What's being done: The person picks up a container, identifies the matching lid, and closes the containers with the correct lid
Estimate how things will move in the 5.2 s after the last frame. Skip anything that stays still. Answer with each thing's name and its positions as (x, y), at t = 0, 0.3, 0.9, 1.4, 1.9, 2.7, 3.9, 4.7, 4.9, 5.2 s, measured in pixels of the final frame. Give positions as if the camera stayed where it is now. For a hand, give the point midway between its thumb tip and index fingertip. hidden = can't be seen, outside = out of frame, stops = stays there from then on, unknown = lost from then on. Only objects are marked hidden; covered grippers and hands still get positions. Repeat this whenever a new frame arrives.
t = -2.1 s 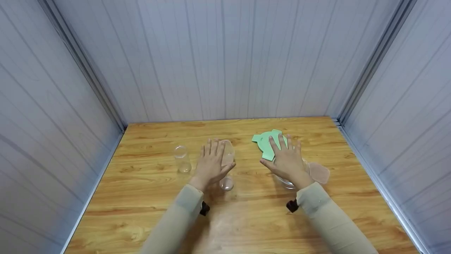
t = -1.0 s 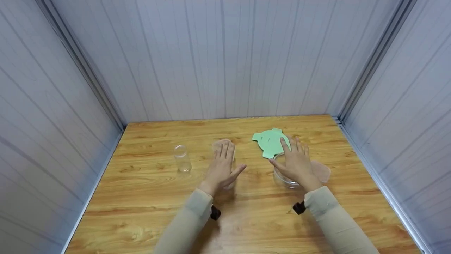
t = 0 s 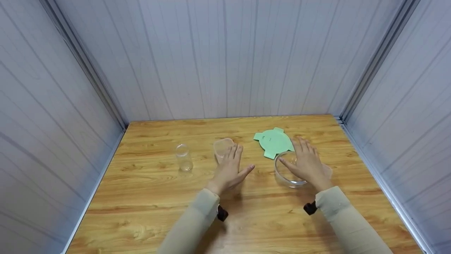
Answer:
left hand: (245, 153) (247, 154) (251, 155) (254, 155) (257, 155) (263, 156) (269, 162) (275, 164) stops
right hand: (284, 147) (286, 147) (291, 148) (295, 150) (299, 149) (305, 151) (308, 157) (306, 162) stops

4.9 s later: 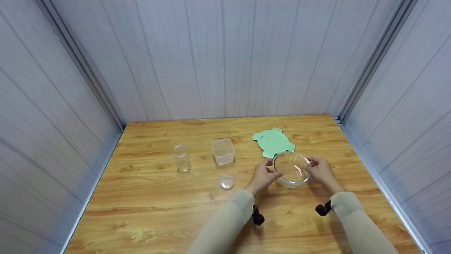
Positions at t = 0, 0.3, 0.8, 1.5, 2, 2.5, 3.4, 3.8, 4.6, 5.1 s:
round clear glass bowl: (292, 169) (292, 169) (292, 169) (292, 169) (292, 169) (287, 167) (277, 169) (272, 170) (264, 175) (259, 180)
left hand: (276, 165) (276, 166) (277, 167) (277, 168) (274, 168) (271, 165) (259, 166) (255, 166) (245, 172) (241, 176)
right hand: (304, 163) (305, 164) (303, 164) (305, 166) (303, 165) (298, 163) (288, 166) (284, 167) (276, 172) (271, 176)

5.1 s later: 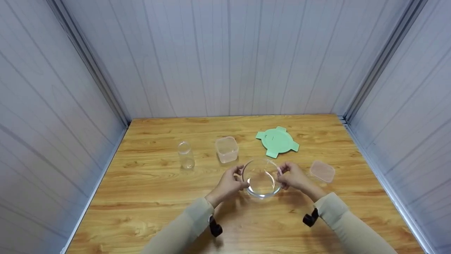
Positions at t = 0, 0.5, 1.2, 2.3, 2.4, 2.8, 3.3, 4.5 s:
round clear glass bowl: (262, 179) (257, 185) (253, 190) stops
left hand: (244, 174) (240, 180) (236, 184) stops
right hand: (275, 175) (271, 181) (269, 187) (268, 188) (268, 188) (268, 184) (271, 171) (274, 153)

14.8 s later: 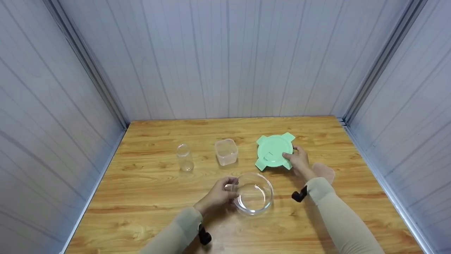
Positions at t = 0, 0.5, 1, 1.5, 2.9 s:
round green lid with four tabs: (275, 151) (275, 149) (274, 147) (272, 146) (261, 154)
left hand: (236, 187) (236, 187) (237, 187) (236, 185) (233, 153)
right hand: (284, 148) (284, 146) (283, 145) (281, 143) (271, 149)

